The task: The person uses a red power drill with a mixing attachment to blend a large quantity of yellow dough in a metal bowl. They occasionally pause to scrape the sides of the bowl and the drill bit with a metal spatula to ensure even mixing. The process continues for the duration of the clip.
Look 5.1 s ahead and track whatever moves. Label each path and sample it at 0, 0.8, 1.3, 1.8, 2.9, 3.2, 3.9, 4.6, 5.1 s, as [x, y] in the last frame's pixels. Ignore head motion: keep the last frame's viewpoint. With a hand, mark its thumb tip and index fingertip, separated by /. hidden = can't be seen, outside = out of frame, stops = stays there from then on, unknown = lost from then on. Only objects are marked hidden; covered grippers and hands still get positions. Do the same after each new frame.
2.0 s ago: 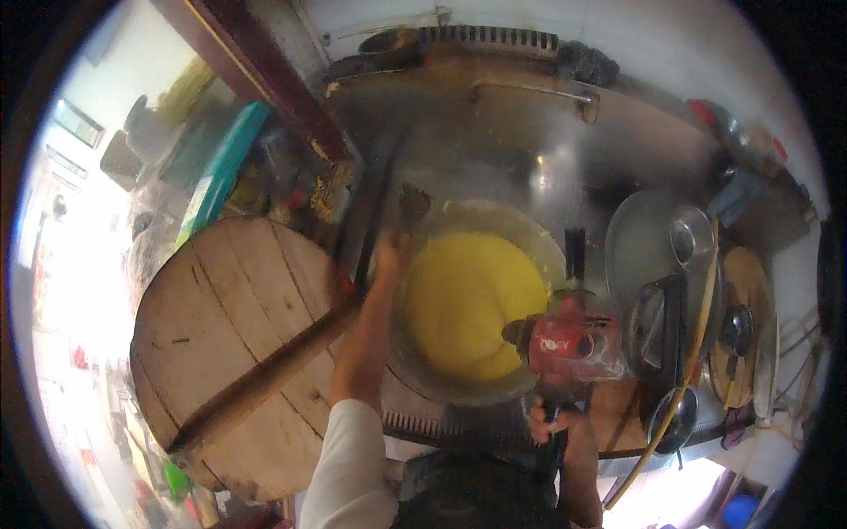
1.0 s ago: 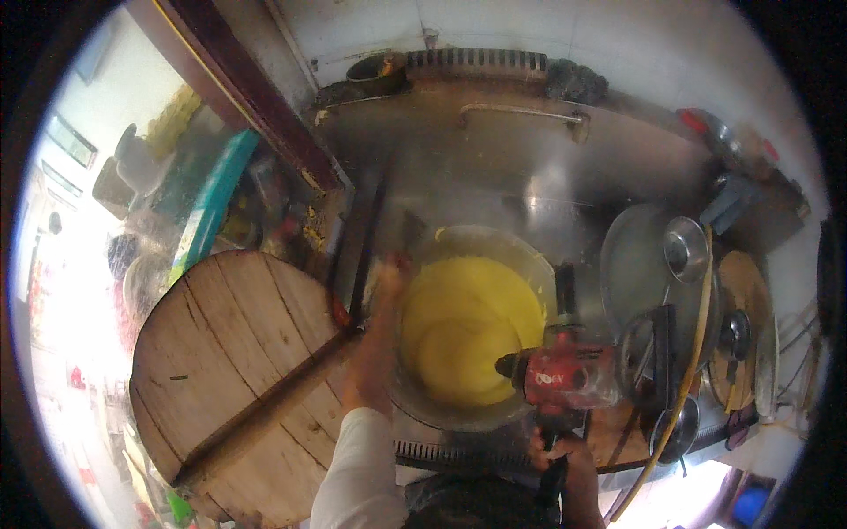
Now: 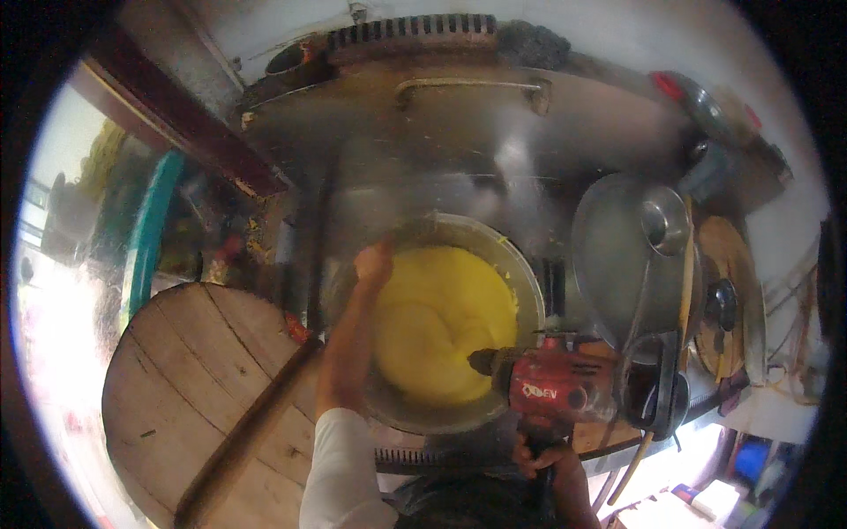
red power drill with mixing attachment: [556, 384] [557, 391] [553, 394] [564, 386] [565, 397] [555, 402] [547, 393] [536, 388] [533, 389]
metal spatula: [396, 234] [434, 266] [347, 277] [465, 244] [426, 273] [359, 388] [373, 415] [389, 381] [338, 323]
left hand: [389, 251]/[386, 245] [403, 309]/[404, 298] [354, 292]/[349, 289] [451, 250]/[453, 240] [391, 310]/[393, 302] [369, 420]/[375, 411] [359, 438]/[357, 430] [375, 415]/[374, 418] [347, 358]/[342, 348]
right hand: [545, 462]/[527, 446] [546, 462]/[532, 447] [546, 465]/[530, 454] [550, 459]/[533, 444] [550, 471]/[533, 454] [549, 476]/[531, 461] [535, 469]/[520, 448] [531, 468]/[513, 441] [528, 468]/[513, 446]

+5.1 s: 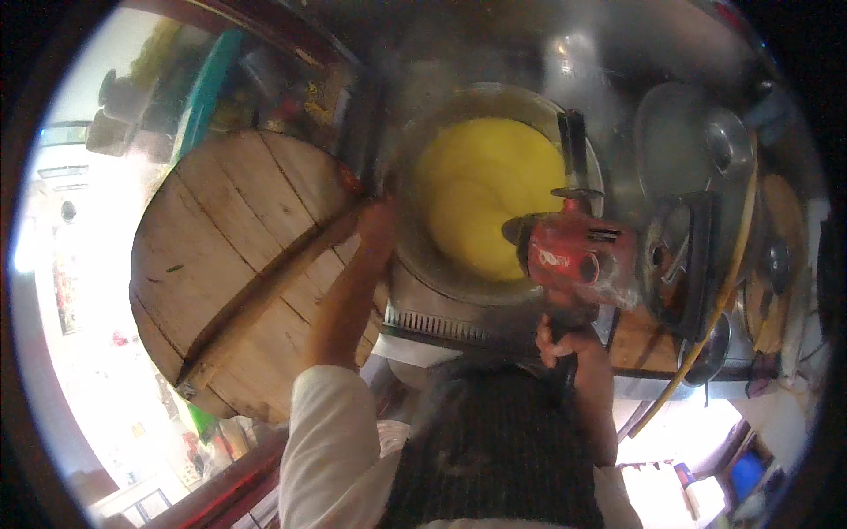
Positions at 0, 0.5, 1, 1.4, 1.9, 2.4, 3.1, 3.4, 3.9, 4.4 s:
red power drill with mixing attachment: [577, 255] [564, 238] [571, 239] [567, 248] [545, 256] [536, 254] [505, 252] [528, 230] [538, 234] [545, 248]
metal spatula: [388, 185] [430, 262] [394, 235] [433, 265] [404, 256] [391, 310] hidden hidden hidden hidden
left hand: [393, 221]/[389, 211] [413, 263]/[413, 267] [403, 293]/[399, 284] [414, 313]/[416, 294] [381, 282]/[387, 272] [385, 336]/[385, 319] [502, 124]/[501, 125] [541, 125]/[534, 130] [559, 129]/[548, 131] [580, 143]/[564, 145]
right hand: [560, 347]/[548, 320] [552, 331]/[540, 295] [556, 334]/[544, 305] [549, 350]/[538, 325] [539, 357]/[527, 325] [525, 350]/[514, 309] [503, 349]/[496, 329] [506, 335]/[499, 320] [500, 339]/[495, 326] [502, 348]/[496, 341]

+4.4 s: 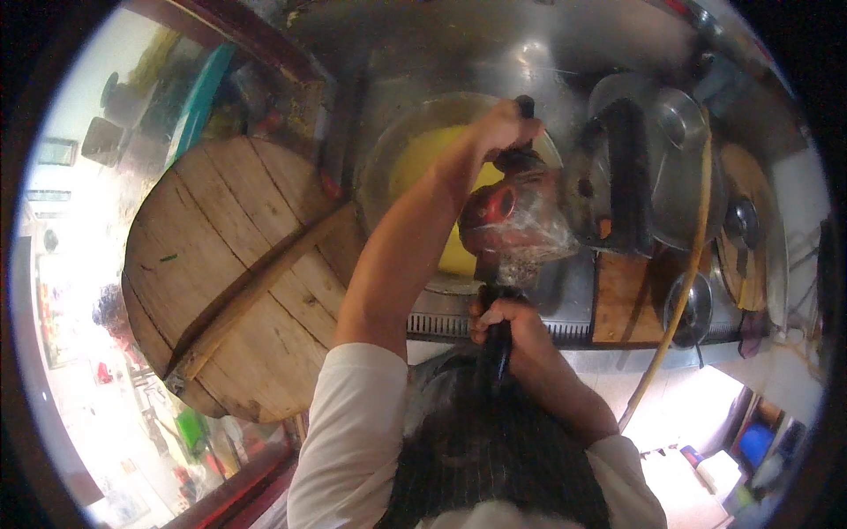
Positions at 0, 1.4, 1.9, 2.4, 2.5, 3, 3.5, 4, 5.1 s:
red power drill with mixing attachment: [516, 220] [442, 286] [464, 291] [497, 307] [490, 294] [486, 279] [453, 311] [501, 324] [469, 293]
left hand: [539, 129]/[526, 134] [360, 231]/[355, 233] [371, 243]/[363, 257] [453, 246]/[437, 241] [435, 225]/[421, 224] [415, 221]/[406, 220] [369, 257]/[358, 255] [460, 274]/[448, 269] [382, 238]/[377, 235]
right hand: [487, 313]/[481, 309] [491, 350]/[500, 328] [512, 337]/[497, 309] [507, 323]/[502, 310] [504, 307]/[499, 294] [515, 326]/[527, 307] [504, 356]/[494, 337] [523, 341]/[514, 329] [509, 351]/[516, 330]

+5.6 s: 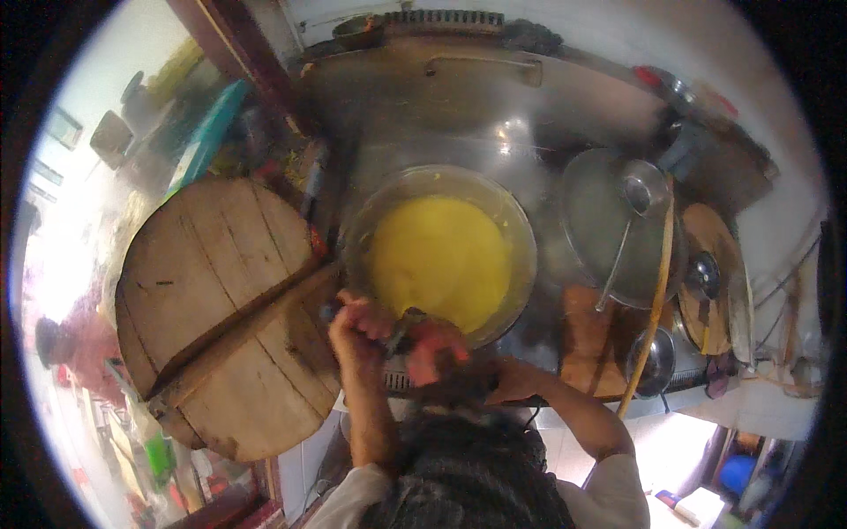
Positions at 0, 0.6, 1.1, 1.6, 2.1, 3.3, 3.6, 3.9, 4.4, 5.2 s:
red power drill with mixing attachment: [439, 356] [477, 355] [467, 338] [423, 365] [501, 387] [483, 409] [484, 410] [484, 404] [462, 384] [492, 372]
long-handled steel ladle: [642, 190] [642, 190] [642, 190] [642, 190] [649, 194] [589, 210] [560, 194] [549, 109] [637, 222] [630, 197]
left hand: [357, 306]/[352, 309] [450, 290]/[439, 286] [397, 286]/[390, 287] [329, 317]/[325, 324] [438, 334]/[429, 337] [454, 349]/[441, 346] [455, 349]/[443, 341] [448, 350]/[439, 336] [426, 324]/[414, 335] [454, 309]/[453, 317]
right hand: [485, 402]/[473, 379] [477, 379]/[473, 364] [489, 373]/[496, 348] [489, 415]/[479, 386] [606, 276]/[599, 273] [593, 365]/[595, 362] [574, 362]/[581, 356] [578, 346]/[594, 342] [605, 330]/[603, 325] [497, 355]/[489, 326]

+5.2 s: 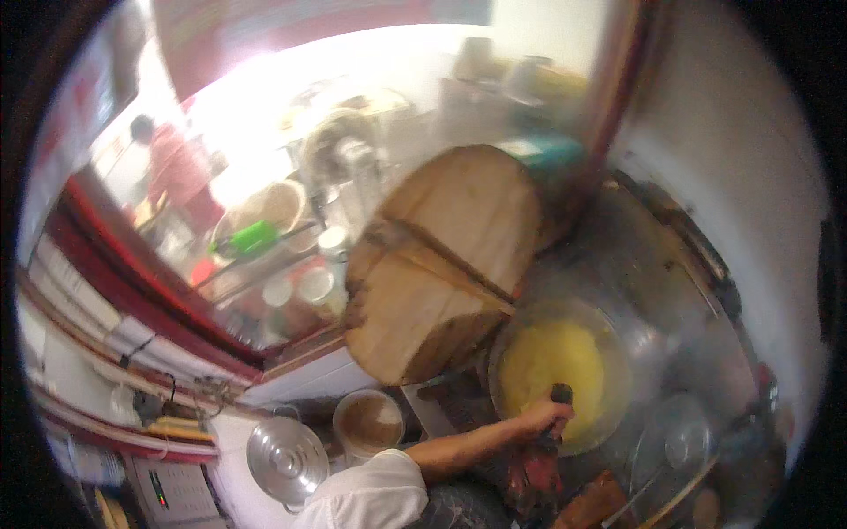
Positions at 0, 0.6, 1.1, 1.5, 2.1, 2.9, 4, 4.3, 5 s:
red power drill with mixing attachment: [533, 473] [540, 463] [540, 464] [538, 451] [519, 447] [523, 446] [516, 451] [513, 449] [526, 453]
left hand: [571, 412]/[564, 416] [574, 391]/[565, 396] [585, 398]/[573, 402] [565, 386]/[558, 389] [544, 384]/[536, 385] [538, 384]/[533, 381] [535, 389]/[533, 383] [536, 388]/[533, 382] [545, 391]/[537, 396]
right hand: [538, 468]/[547, 447] [523, 444]/[531, 423] [514, 449]/[521, 429] [509, 450]/[515, 430] [499, 486]/[505, 465] [505, 475]/[517, 458] [503, 475]/[507, 468] [498, 476]/[502, 471] [507, 481]/[516, 468]

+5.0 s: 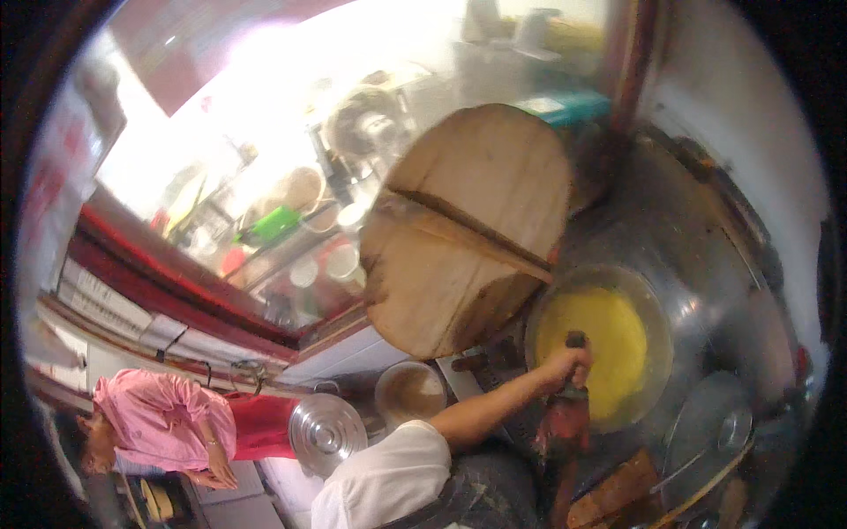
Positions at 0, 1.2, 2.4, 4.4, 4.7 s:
red power drill with mixing attachment: [565, 426] [539, 407] [556, 424] [558, 458] [563, 464]
left hand: [587, 359]/[579, 364] [579, 331]/[582, 342] [572, 348]/[572, 347] [603, 400]/[592, 401] [610, 410]/[602, 409]
right hand: [545, 454]/[556, 441] [517, 435]/[524, 425] [528, 458]/[537, 439] [533, 495]/[542, 483] [537, 502]/[546, 491]

